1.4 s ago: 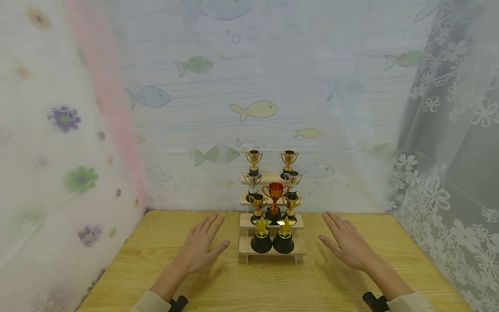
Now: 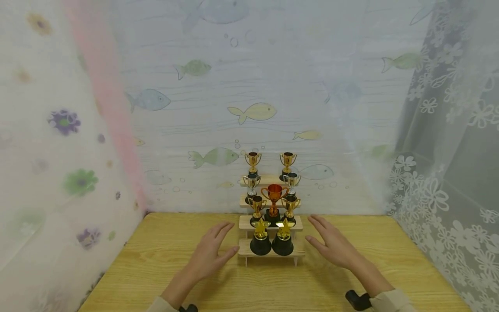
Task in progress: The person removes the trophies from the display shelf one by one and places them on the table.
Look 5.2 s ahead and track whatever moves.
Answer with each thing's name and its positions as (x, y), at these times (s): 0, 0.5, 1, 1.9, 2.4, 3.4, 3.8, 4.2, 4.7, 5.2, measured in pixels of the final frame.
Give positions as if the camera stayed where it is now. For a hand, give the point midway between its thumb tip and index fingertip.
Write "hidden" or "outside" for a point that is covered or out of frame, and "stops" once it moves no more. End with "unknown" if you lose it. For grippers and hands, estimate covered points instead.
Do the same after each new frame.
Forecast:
gold star trophy with black base: (260, 240) (260, 240) (260, 240) (260, 240) (261, 239) (261, 239) (260, 240) (256, 239) (250, 236) (244, 236)
left hand: (234, 234) (241, 235) (244, 238) (257, 239) (261, 239) (262, 238) (261, 239) (257, 238) (250, 236) (243, 235)
right hand: (304, 226) (299, 224) (294, 222) stops

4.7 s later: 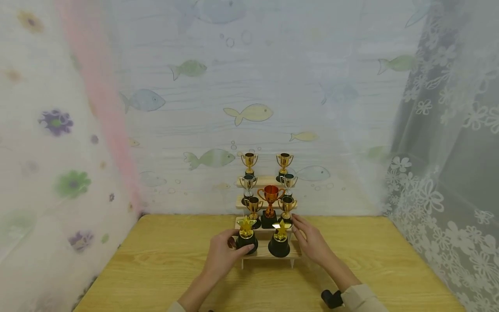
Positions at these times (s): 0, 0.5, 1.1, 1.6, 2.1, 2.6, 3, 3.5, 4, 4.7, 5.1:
gold star trophy with black base: (246, 237) (240, 238) (232, 238) (226, 237) (219, 236) (213, 234) (208, 233) (203, 232) (202, 235) stops
left hand: (246, 238) (240, 237) (233, 239) (226, 238) (219, 237) (212, 235) (206, 234) (201, 234) (199, 236) (198, 238) (195, 243)

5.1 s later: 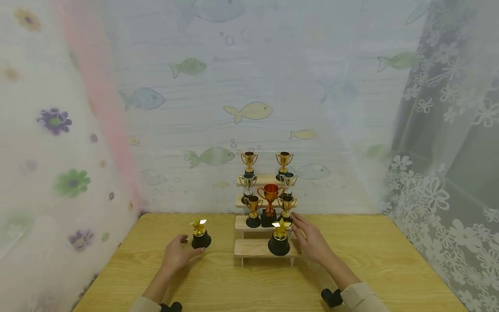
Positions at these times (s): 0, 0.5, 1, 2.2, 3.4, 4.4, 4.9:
left hand: (194, 242) (211, 251) (235, 250) (258, 245) (277, 241) stops

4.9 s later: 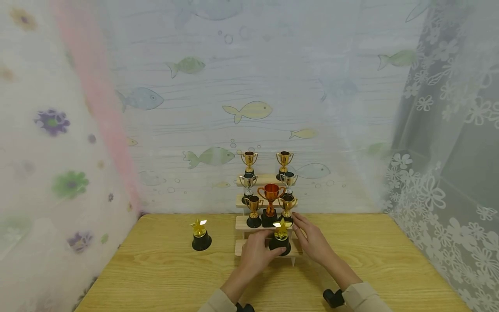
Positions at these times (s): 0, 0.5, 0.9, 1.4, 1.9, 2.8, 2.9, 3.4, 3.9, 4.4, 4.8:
gold star trophy with black base: (281, 239) (280, 239) (277, 240) (272, 239) (262, 238) (243, 237) (241, 237) (229, 235) (225, 231) stops
left hand: (279, 238) (278, 239) (277, 239) (272, 238) (262, 238) (242, 238) (240, 238) (229, 236) (225, 233) stops

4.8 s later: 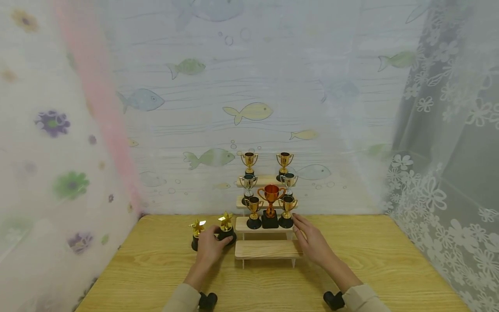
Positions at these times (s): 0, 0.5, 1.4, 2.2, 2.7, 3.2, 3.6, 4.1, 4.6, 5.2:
left hand: (226, 234) (224, 234) (219, 238) (229, 235) (244, 227) (252, 223) stops

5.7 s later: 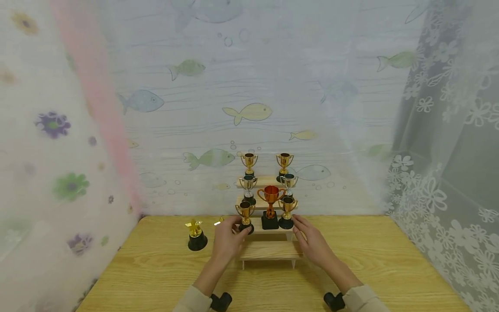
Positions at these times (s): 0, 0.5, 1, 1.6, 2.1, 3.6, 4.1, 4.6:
small gold cup trophy: (246, 216) (240, 219) (229, 224) (208, 232) (203, 238) stops
left hand: (247, 224) (241, 228) (230, 232) (210, 241) (205, 246) (203, 254) (221, 250) (241, 236)

